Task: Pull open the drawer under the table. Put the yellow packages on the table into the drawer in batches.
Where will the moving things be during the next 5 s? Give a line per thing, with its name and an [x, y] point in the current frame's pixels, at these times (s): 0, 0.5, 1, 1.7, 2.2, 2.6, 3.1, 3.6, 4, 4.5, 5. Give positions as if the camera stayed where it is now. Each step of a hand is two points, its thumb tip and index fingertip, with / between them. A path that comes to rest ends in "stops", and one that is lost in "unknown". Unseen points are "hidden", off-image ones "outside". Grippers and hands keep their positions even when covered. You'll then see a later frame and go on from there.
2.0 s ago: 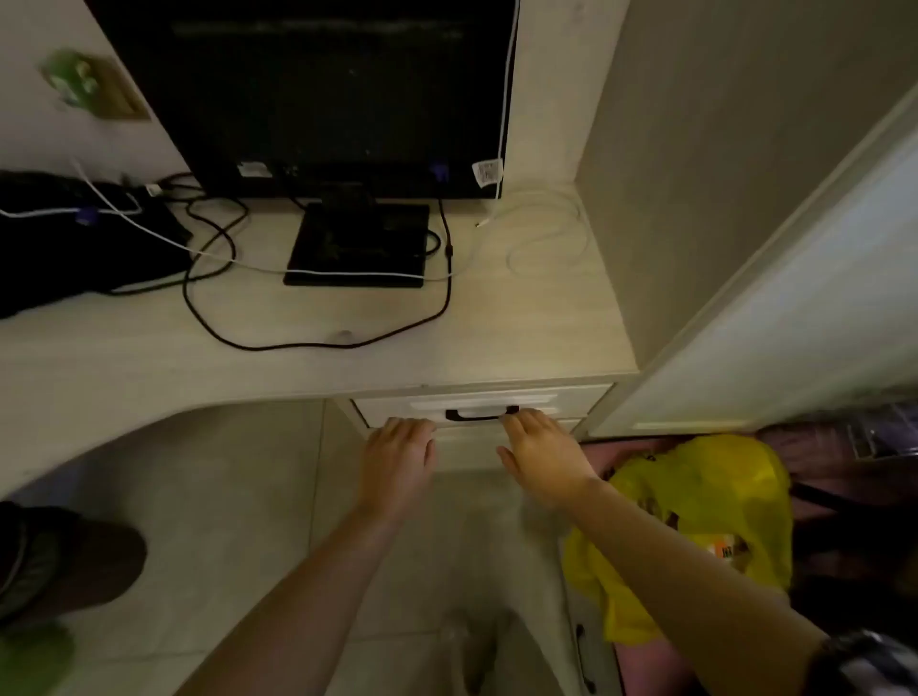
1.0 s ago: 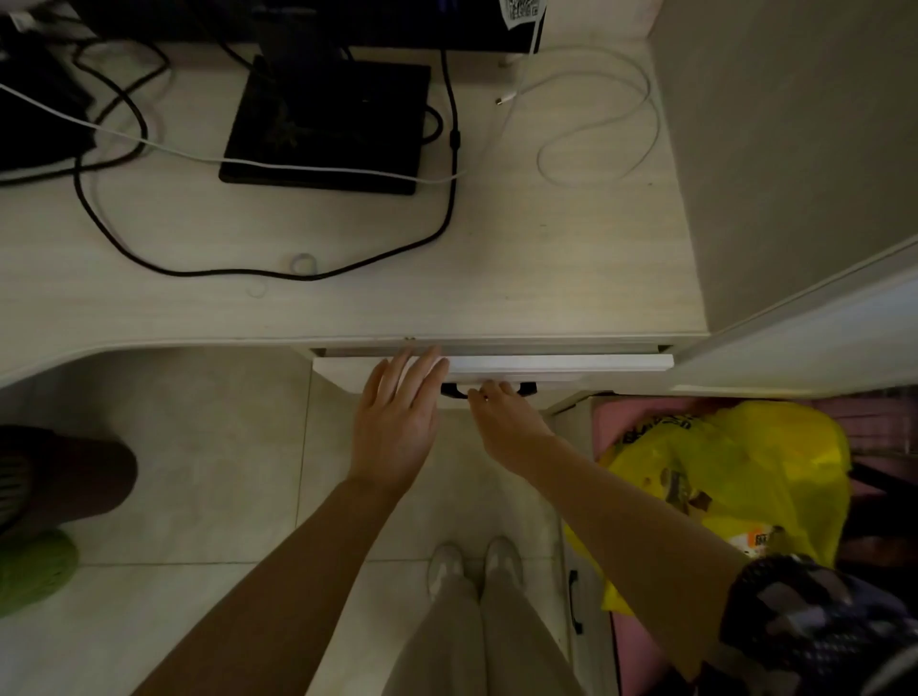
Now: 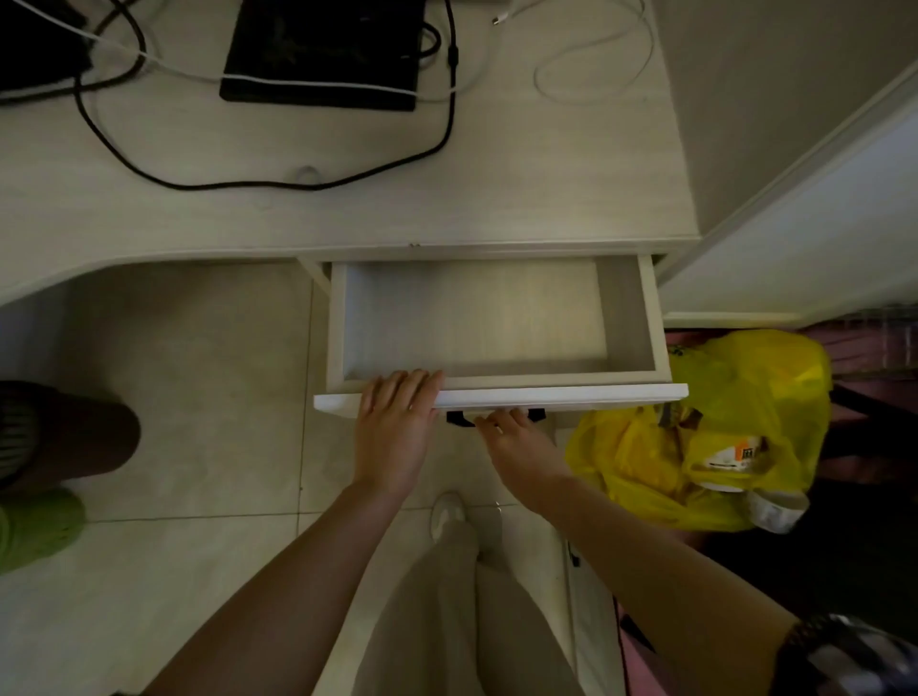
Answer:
white wooden drawer with black handle: [496, 333] [493, 335] [494, 343] [503, 345] [539, 310] [539, 310] [539, 310] hidden hidden hidden hidden
left hand: [432, 411]/[433, 376] [435, 470]/[436, 435] [440, 514]/[441, 478] [413, 536]/[410, 504] [167, 657]/[175, 624] outside outside outside outside outside outside
right hand: [500, 443]/[481, 408] [513, 510]/[489, 466] [518, 543]/[490, 499] [490, 556]/[474, 512] [286, 589]/[284, 562] outside outside outside outside outside outside

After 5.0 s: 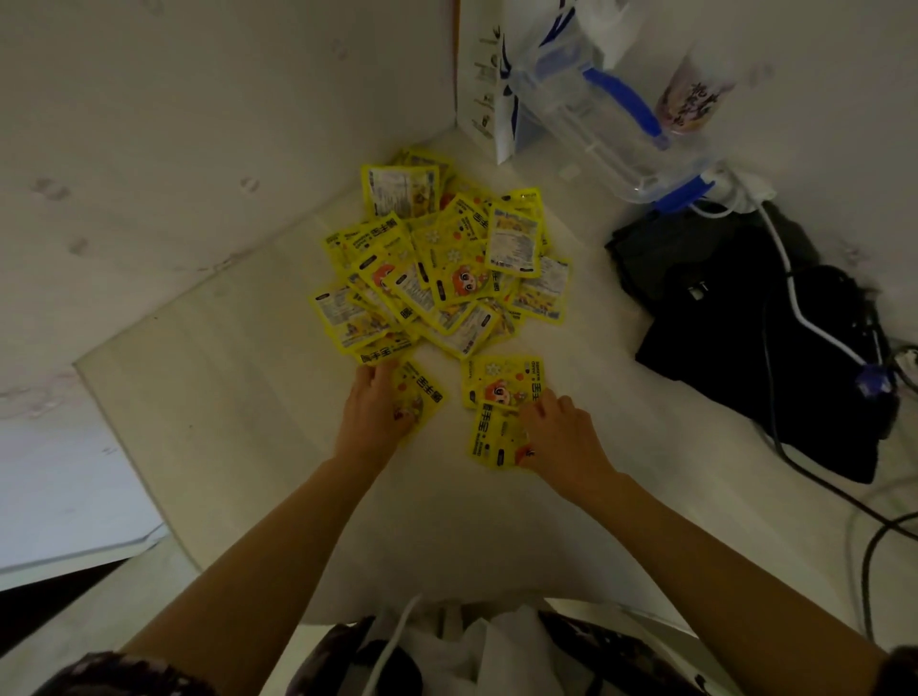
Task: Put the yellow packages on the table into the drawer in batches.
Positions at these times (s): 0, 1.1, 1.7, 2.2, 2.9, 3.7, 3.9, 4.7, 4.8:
bunch of yellow packets: [407, 395] [349, 319] [328, 332] [339, 327] [458, 271] [459, 281] [449, 288] [439, 451] [438, 476]
bunch of yellow packets: [503, 416] [502, 383] [503, 385] [514, 371] [515, 441] [506, 443] [513, 443] [564, 479] [559, 501]
left hand: [410, 414]/[397, 364] [363, 310]/[347, 308] [346, 324]/[323, 318] [363, 322]/[325, 303] [468, 266]/[446, 260] [473, 288]/[457, 273] [468, 289]/[449, 276] [453, 446]/[443, 435] [451, 470]/[444, 459]
right hand: [514, 453]/[521, 406] [499, 398]/[505, 356] [494, 404]/[504, 346] [500, 380]/[516, 355] [513, 445]/[520, 413] [507, 454]/[512, 426] [514, 443]/[520, 419] [558, 467]/[578, 450] [553, 487]/[575, 473]

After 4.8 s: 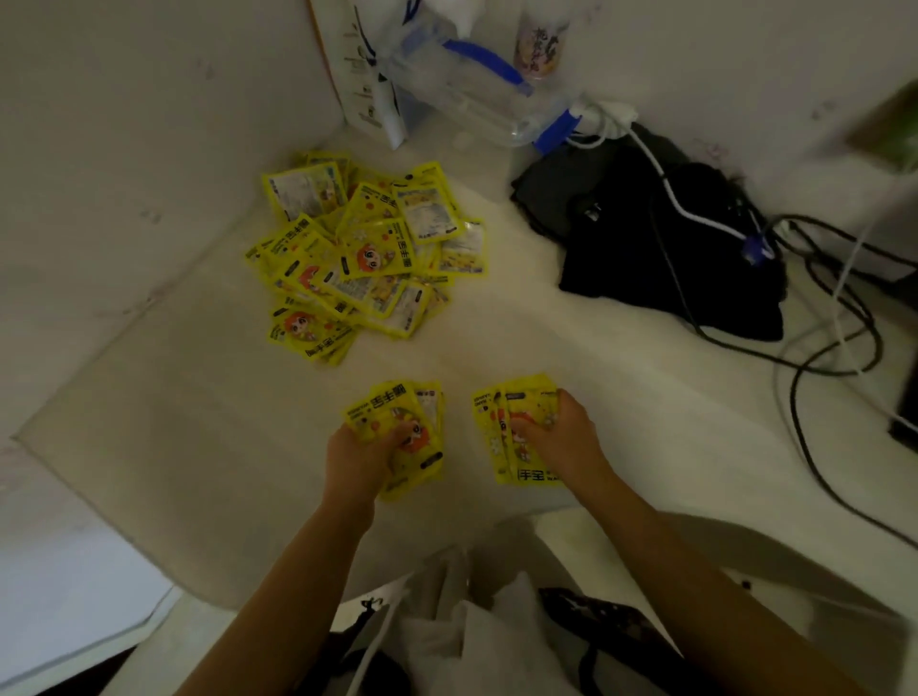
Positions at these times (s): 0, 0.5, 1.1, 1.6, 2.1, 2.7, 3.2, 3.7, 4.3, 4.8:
bunch of yellow packets: [399, 433] [451, 553] outside outside outside outside outside outside stops
bunch of yellow packets: [518, 429] [575, 611] outside outside outside outside outside outside stops
left hand: [411, 426]/[402, 418] [463, 552]/[456, 539] outside outside outside outside outside outside outside outside
right hand: [507, 417]/[527, 402] [578, 594]/[586, 587] outside outside outside outside outside outside outside outside

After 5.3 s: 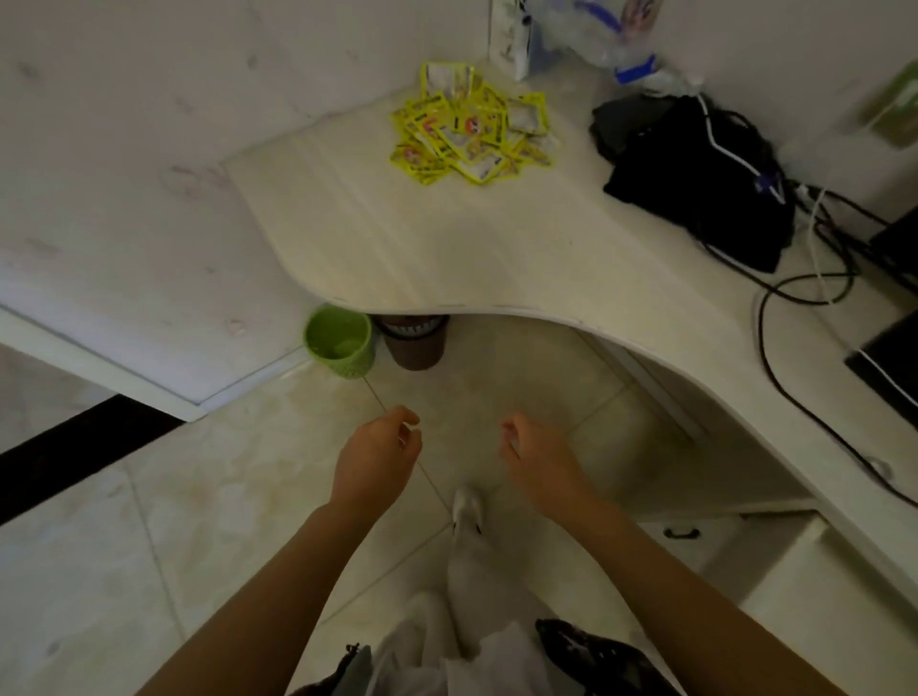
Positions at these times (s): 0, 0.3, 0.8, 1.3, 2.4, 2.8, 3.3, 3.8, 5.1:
bunch of yellow packets: hidden hidden hidden [431, 103] [434, 95] [434, 101] [427, 118] [424, 132] [463, 102]
bunch of yellow packets: [475, 128] [475, 128] [475, 128] [475, 128] [476, 128] [473, 119] [521, 110] [521, 121] [522, 107]
left hand: [416, 426]/[417, 415] [413, 309]/[413, 306] [415, 210]/[415, 211] [415, 147]/[417, 150] [463, 130]/[463, 129] [444, 134]/[447, 132] [425, 132]/[425, 134] [428, 144]/[417, 160] [455, 127]/[455, 119]
right hand: [505, 433]/[502, 422] [483, 314]/[482, 310] [477, 202]/[478, 201] [476, 139]/[479, 142] [479, 128]/[480, 103] [468, 118]/[476, 113] [520, 96]/[533, 106] [515, 107]/[537, 117] [519, 94]/[532, 94]

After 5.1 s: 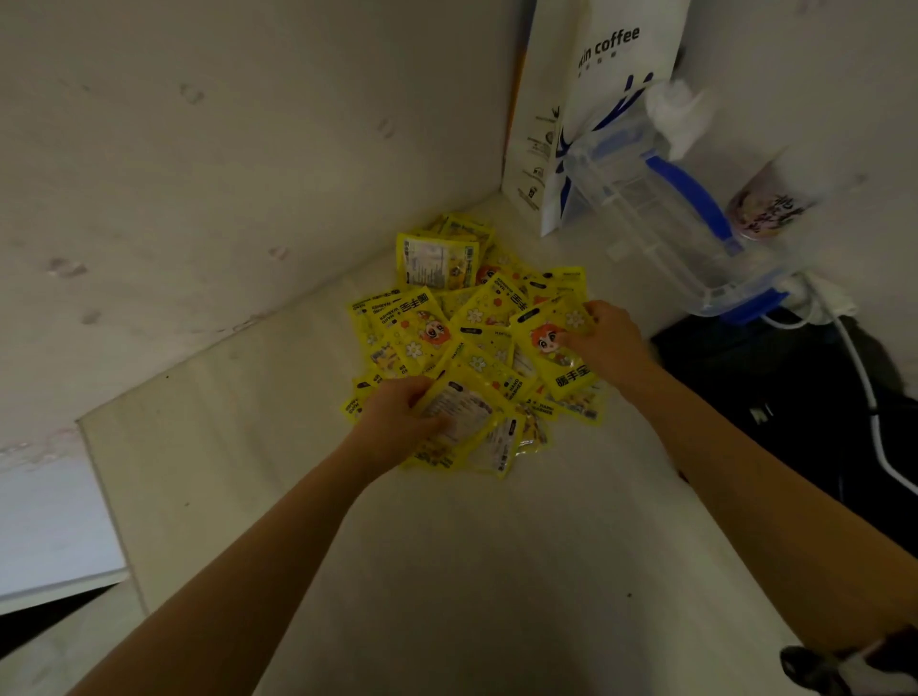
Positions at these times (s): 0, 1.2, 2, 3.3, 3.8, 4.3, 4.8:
bunch of yellow packets: [459, 413] [468, 444] [413, 519] outside outside outside outside
bunch of yellow packets: [556, 343] [536, 316] [558, 469] outside outside outside outside
left hand: [446, 420]/[447, 407] [462, 440]/[458, 410] [406, 510]/[410, 497] outside outside outside outside
right hand: [552, 332]/[571, 316] [534, 311]/[537, 298] [576, 471]/[574, 450] outside outside outside outside

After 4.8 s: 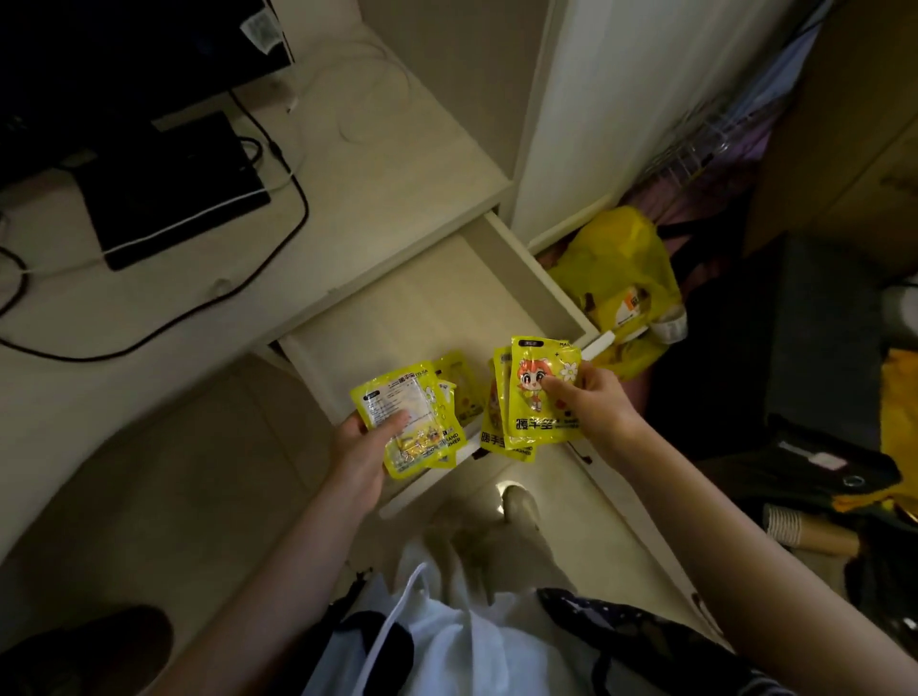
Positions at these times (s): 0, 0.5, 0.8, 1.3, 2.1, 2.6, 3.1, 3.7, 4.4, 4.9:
bunch of yellow packets: [409, 418] [456, 377] [468, 370] [469, 377] [472, 367] [472, 367] [472, 367] [472, 367] hidden hidden
bunch of yellow packets: [534, 393] [532, 322] [511, 331] [508, 354] [513, 347] [505, 328] [505, 328] [505, 328] hidden hidden
left hand: [410, 419]/[402, 407] [459, 373]/[447, 371] [469, 362]/[455, 365] [468, 371]/[450, 375] [452, 382]/[438, 380] [419, 472]/[411, 464] outside/[354, 686] outside outside outside
right hand: [541, 378]/[543, 371] [545, 290]/[542, 287] [516, 297]/[512, 293] [508, 321]/[504, 324] [528, 329]/[529, 327] [485, 376]/[474, 368] [400, 574]/[390, 564] outside outside outside

